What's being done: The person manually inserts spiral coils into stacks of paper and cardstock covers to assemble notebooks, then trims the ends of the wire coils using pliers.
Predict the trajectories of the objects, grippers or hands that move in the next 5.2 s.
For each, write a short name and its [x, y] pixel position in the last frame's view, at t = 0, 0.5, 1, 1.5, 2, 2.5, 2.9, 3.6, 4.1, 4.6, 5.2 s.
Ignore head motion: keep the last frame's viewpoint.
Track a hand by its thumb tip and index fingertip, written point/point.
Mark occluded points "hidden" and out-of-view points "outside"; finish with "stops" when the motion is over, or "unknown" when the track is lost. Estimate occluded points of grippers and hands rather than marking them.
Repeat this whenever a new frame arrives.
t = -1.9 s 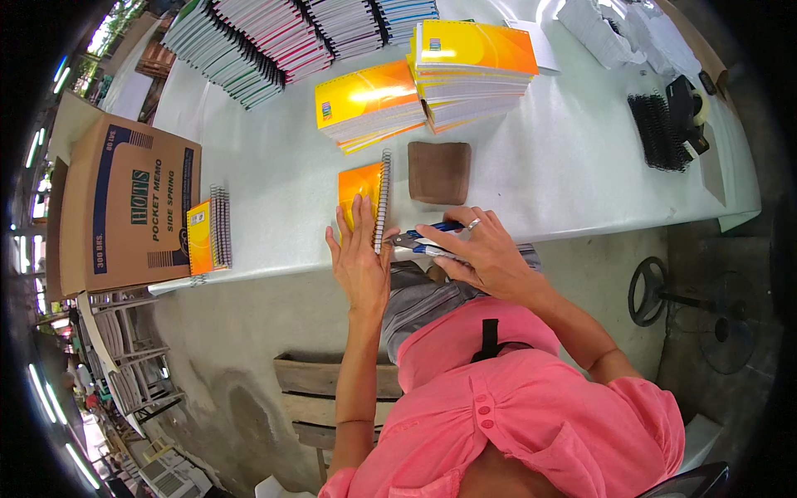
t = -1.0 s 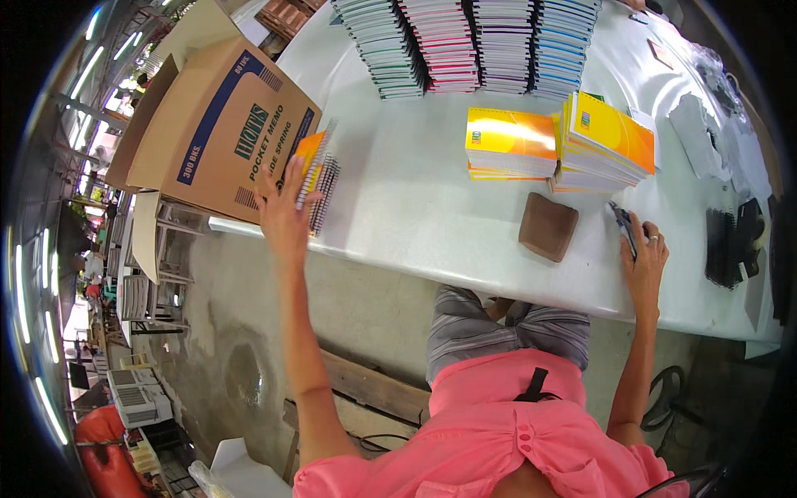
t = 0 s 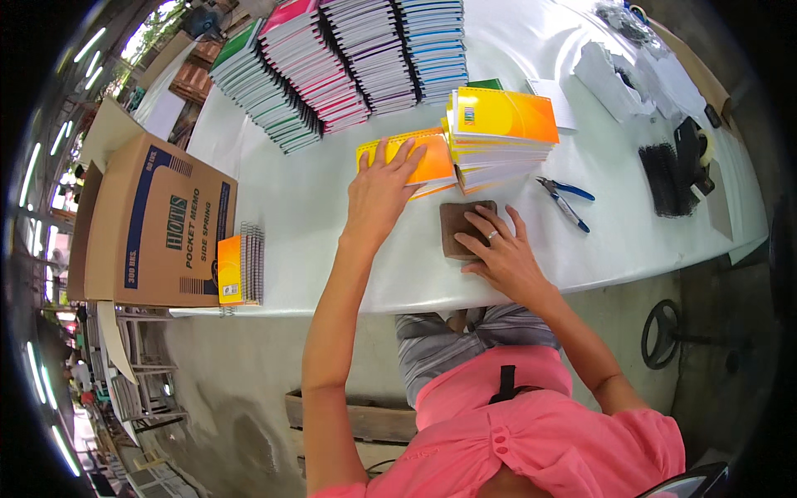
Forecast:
brown rubber pad: [467, 229] [469, 226] [469, 226] [469, 226] [469, 226] [469, 226] [469, 226] [468, 228] [479, 255] [456, 260] [442, 233]
orange-yellow pocket notebook: [406, 158] [419, 273] [445, 280] [424, 278] [418, 279] [417, 272] [415, 273] [422, 280] [414, 275] [407, 268] [404, 259]
black spiral wire coil: hidden hidden hidden hidden [560, 191] [493, 246] [489, 250] [484, 269] [501, 265] [483, 271] [458, 250]
left hand: [420, 185]/[422, 145] [430, 307]/[372, 244] [446, 280]/[438, 232] [447, 278]/[443, 232] [442, 270]/[437, 226] [454, 272]/[442, 223] [455, 274]/[443, 224] [458, 297]/[459, 243] [437, 289]/[428, 225] [424, 282]/[413, 212] [413, 272]/[399, 202]
right hand: [469, 267]/[463, 237] [450, 265]/[444, 252] [461, 272]/[455, 256] [640, 151]/[642, 146] [546, 204]/[539, 192] [467, 260]/[459, 246] [466, 263]/[461, 251] [481, 250]/[478, 228] [496, 260]/[460, 247] [483, 246]/[441, 240] [460, 243]/[428, 229]

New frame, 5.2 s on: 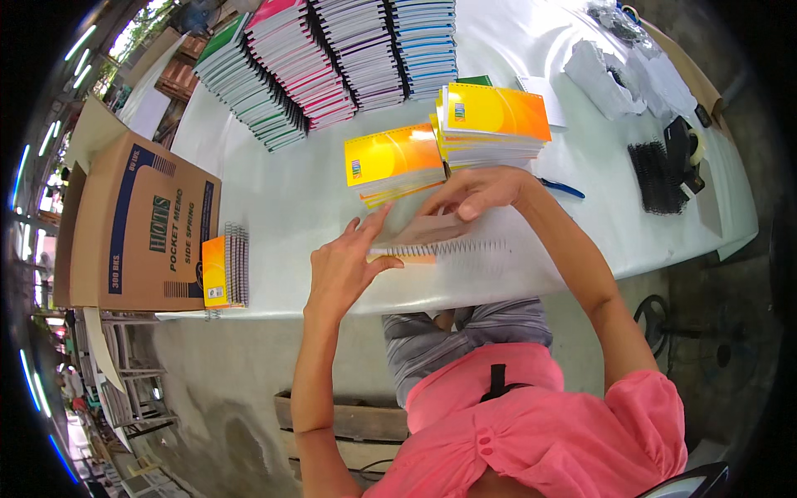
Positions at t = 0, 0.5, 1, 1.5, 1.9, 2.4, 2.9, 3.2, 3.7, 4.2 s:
blue-handled pliers: [558, 188] [558, 188] [558, 188] [558, 188] [558, 188] [556, 190] [426, 294] [422, 306] [540, 195] [551, 192]
brown rubber pad: [431, 230] [423, 241] [426, 233] [419, 227] [459, 212] [471, 232] stops
orange-yellow pocket notebook: [392, 258] [403, 256] [420, 250] [424, 248] [417, 256] [379, 246] [385, 247] [383, 252] [201, 254] [221, 265]
black spiral wire coil: [447, 248] [455, 255] [454, 250] [441, 244] [422, 245] [395, 250] [396, 246] [394, 252] [205, 250] [222, 260]
left hand: [401, 271]/[387, 199] [399, 261]/[352, 204] [406, 253]/[368, 202] [408, 250]/[364, 201] [390, 260]/[385, 224] [393, 279]/[368, 246] [391, 290]/[374, 246] [390, 289]/[371, 249] [218, 280]/[191, 256] [197, 312]/[178, 293]
right hand: [449, 241]/[416, 227] [448, 233]/[415, 223] [451, 236]/[422, 225] [439, 237]/[419, 224] [469, 243]/[457, 213] [545, 208]/[546, 181] [434, 313]/[421, 291] [434, 313]/[421, 300] [525, 204]/[523, 178] [242, 264]/[228, 249]

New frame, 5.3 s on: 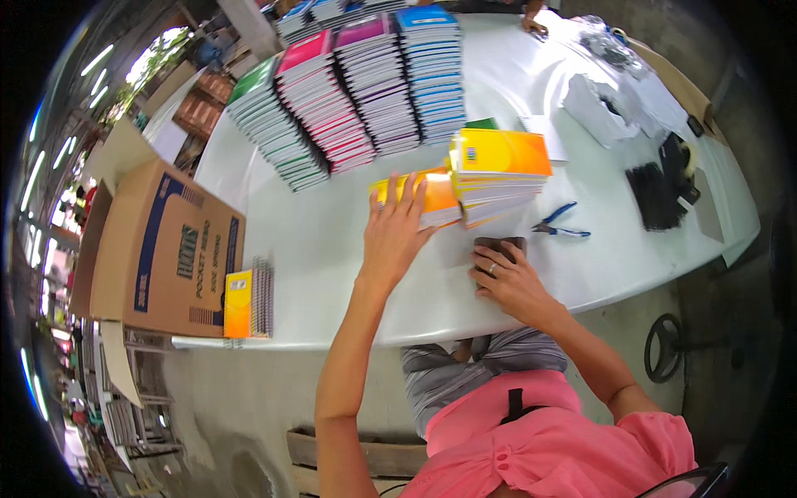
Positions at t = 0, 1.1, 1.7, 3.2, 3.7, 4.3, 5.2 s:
brown rubber pad: [498, 254] [528, 251] [528, 251] [528, 251] [528, 251] [513, 259] [459, 268]
orange-yellow pocket notebook: [415, 194] [425, 301] [438, 297] [433, 290] [431, 288] [435, 296] [423, 283]
black spiral wire coil: hidden hidden hidden [497, 263] [500, 274] [506, 298] [482, 290]
left hand: [428, 228]/[421, 184] [423, 311]/[344, 268] [454, 299]/[458, 262] [464, 288]/[458, 247] [467, 290]/[462, 247] [466, 310]/[467, 259] [439, 297]/[426, 232]
right hand: [478, 297]/[473, 275] [448, 301]/[447, 290] [628, 185]/[633, 183] [485, 277]/[482, 262] [484, 274]/[479, 270] [523, 277]/[507, 259] [475, 265]/[461, 261]

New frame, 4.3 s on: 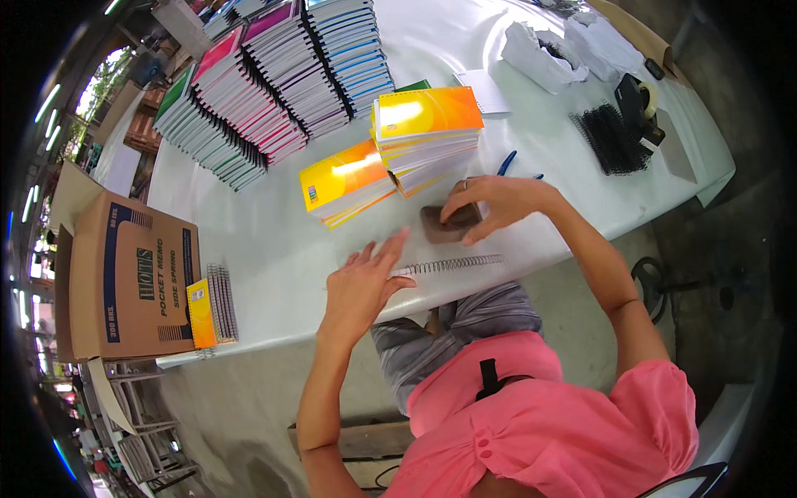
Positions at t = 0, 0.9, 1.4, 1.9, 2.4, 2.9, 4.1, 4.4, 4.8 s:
blue-handled pliers: [513, 169] [513, 169] [513, 169] [513, 169] [513, 169] [513, 169] [409, 288] [403, 294] [513, 181]
brown rubber pad: [450, 222] [392, 241] [396, 231] [382, 245] [385, 239] [455, 219] [456, 226] stops
orange-yellow pocket notebook: [376, 274] [361, 262] [378, 262] [382, 261] [388, 255] [353, 255] [369, 245] [368, 245] [203, 276]
black spiral wire coil: [452, 264] [424, 259] [421, 241] [409, 253] [401, 248] [356, 253] [379, 247] [375, 246] [210, 276]
left hand: [412, 282]/[404, 230] [384, 273]/[357, 210] [380, 268]/[318, 216] [382, 266]/[324, 219] [384, 268]/[330, 216] [354, 279]/[336, 249] [380, 286]/[355, 247] [370, 288]/[350, 247] [229, 299]/[196, 278]
right hand: [469, 239]/[450, 222] [411, 234]/[401, 232] [409, 225]/[398, 226] [402, 229]/[393, 230] [398, 237]/[392, 234] [469, 244]/[459, 212] [417, 301]/[408, 279] [412, 298]/[412, 296] [513, 192]/[513, 173]

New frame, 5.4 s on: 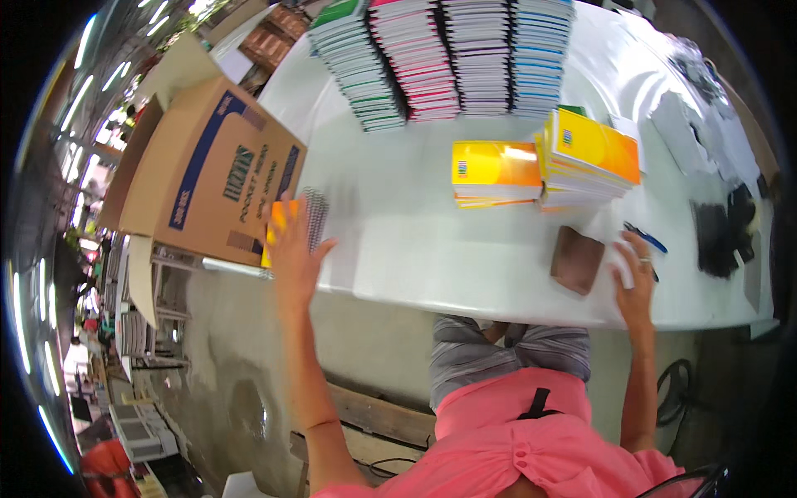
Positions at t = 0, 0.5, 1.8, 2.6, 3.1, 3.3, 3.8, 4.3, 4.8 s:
brown rubber pad: [577, 260] [576, 256] [600, 257] [600, 257] [600, 257] [600, 257] [581, 261] [555, 255] [536, 250]
orange-yellow pocket notebook: [496, 163] [492, 167] [498, 276] [494, 272] [491, 269] [493, 267] [496, 285] [498, 261] [498, 258]
black spiral wire coil: [306, 222] [296, 235] stops
black spiral wire coil: hidden hidden hidden [591, 259] [558, 274] [557, 277] [560, 311] [562, 277] [553, 262]
left hand: [339, 242]/[310, 197] [494, 196]/[501, 159] [525, 279]/[528, 237] [529, 278]/[527, 234] [530, 280]/[535, 232] [533, 280]/[539, 232] [523, 307]/[537, 267] [509, 280]/[516, 213] [505, 273]/[509, 204]
right hand: [608, 268]/[613, 244] [546, 286]/[555, 255] [686, 203]/[689, 201] [570, 263]/[570, 247] [543, 276]/[540, 269] [541, 278]/[540, 264] [570, 284]/[579, 257] [565, 245]/[545, 245] [551, 245]/[536, 242]

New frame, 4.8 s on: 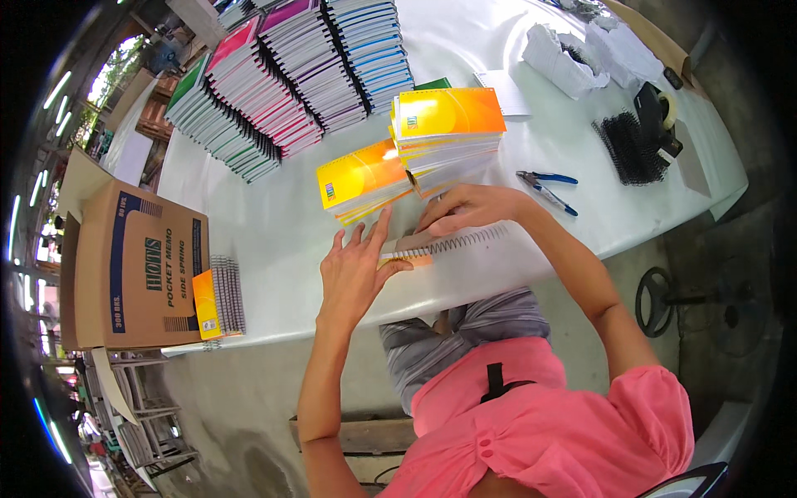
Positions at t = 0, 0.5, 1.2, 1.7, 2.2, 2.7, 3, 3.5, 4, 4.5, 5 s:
brown rubber pad: [418, 240] [413, 229] [404, 234] [398, 243] [403, 242] [441, 224] [441, 224] [441, 224] [441, 224] [416, 251] [396, 264]
orange-yellow pocket notebook: [390, 260] [391, 261] [404, 262] [407, 259] [415, 261] [406, 272] [401, 272] [402, 270] [411, 281] stops
black spiral wire coil: [451, 243] [433, 251] [434, 249] [437, 250] [443, 246] [449, 259] [451, 253] [447, 257] [450, 269] [432, 266] [421, 283]
left hand: [409, 269]/[387, 205] [391, 266]/[341, 205] [394, 264]/[339, 218] [401, 262]/[348, 218] [403, 265]/[366, 224] [393, 274]/[385, 238] [395, 270]/[387, 236] [394, 270]/[380, 231] [395, 280]/[392, 249] [387, 284]/[368, 244] [387, 283]/[361, 242]
right hand: [439, 228]/[429, 229] [425, 218]/[421, 226] [422, 207]/[420, 226] [419, 237]/[408, 235] [421, 240]/[411, 235] [409, 279]/[404, 254] [399, 277]/[397, 260] [397, 273]/[379, 239] [408, 274]/[384, 234] [426, 249]/[421, 250] [410, 257]/[405, 255]

